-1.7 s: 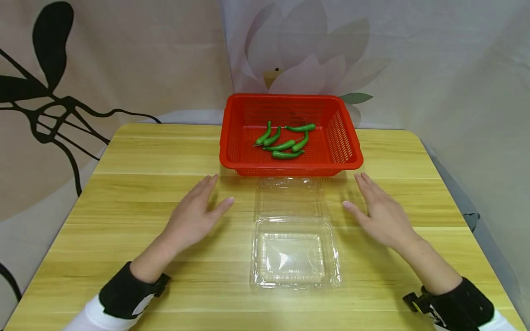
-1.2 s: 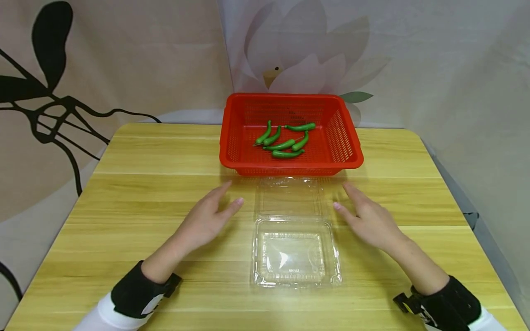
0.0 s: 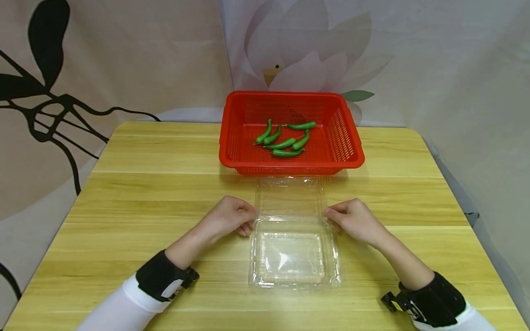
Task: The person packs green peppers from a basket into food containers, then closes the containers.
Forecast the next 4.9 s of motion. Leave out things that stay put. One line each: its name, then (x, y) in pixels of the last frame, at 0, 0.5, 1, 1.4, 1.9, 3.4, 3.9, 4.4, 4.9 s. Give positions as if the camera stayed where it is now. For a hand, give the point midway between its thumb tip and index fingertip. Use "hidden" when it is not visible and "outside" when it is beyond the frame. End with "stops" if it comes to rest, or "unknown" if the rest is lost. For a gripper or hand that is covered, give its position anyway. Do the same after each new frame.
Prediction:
clear plastic clamshell container: (292, 231) (292, 234) (292, 237) (290, 238) (288, 238) (269, 214) (265, 213) (263, 210) (260, 208)
left hand: (256, 217) (256, 223) (253, 230) (252, 230) (250, 230) (232, 210) (227, 211) (224, 207) (223, 205)
right hand: (321, 214) (321, 220) (321, 226) (320, 226) (319, 227) (300, 198) (303, 193) (307, 189) (311, 176)

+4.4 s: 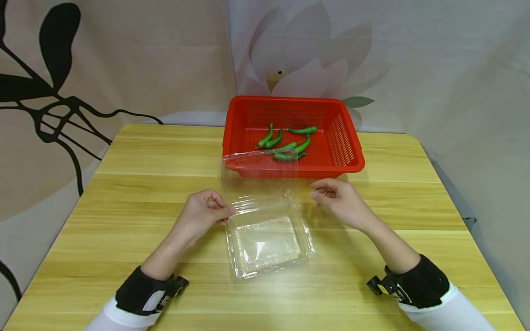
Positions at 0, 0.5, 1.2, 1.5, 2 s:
right hand: (308, 192) (313, 178) (316, 140) (309, 131) (309, 135)

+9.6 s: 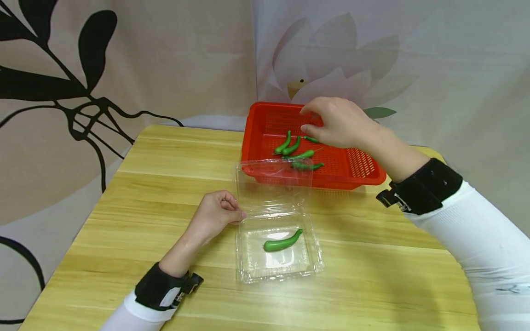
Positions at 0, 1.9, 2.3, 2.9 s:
green pepper: (307, 166) (303, 166) (300, 156) hidden
right hand: (300, 122) (302, 164) (301, 156) unknown

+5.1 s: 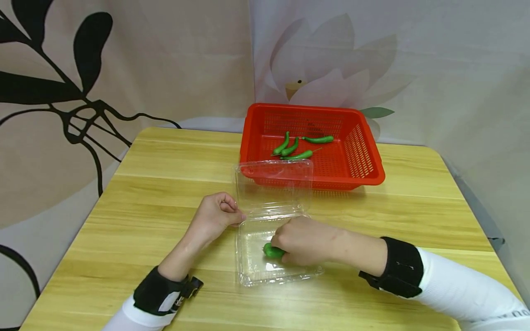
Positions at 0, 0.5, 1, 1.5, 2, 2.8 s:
right hand: (280, 256) (280, 259) (279, 259) (278, 258) (277, 201) (299, 118)

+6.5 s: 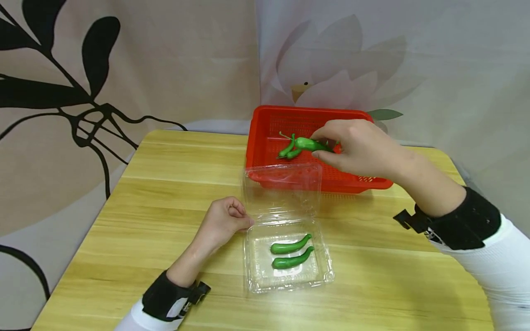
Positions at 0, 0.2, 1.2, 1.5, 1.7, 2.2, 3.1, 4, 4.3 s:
green pepper with thin stem: hidden (308, 162) (290, 242) (288, 250) (289, 253) (289, 254) (288, 254) (295, 253) (295, 253)

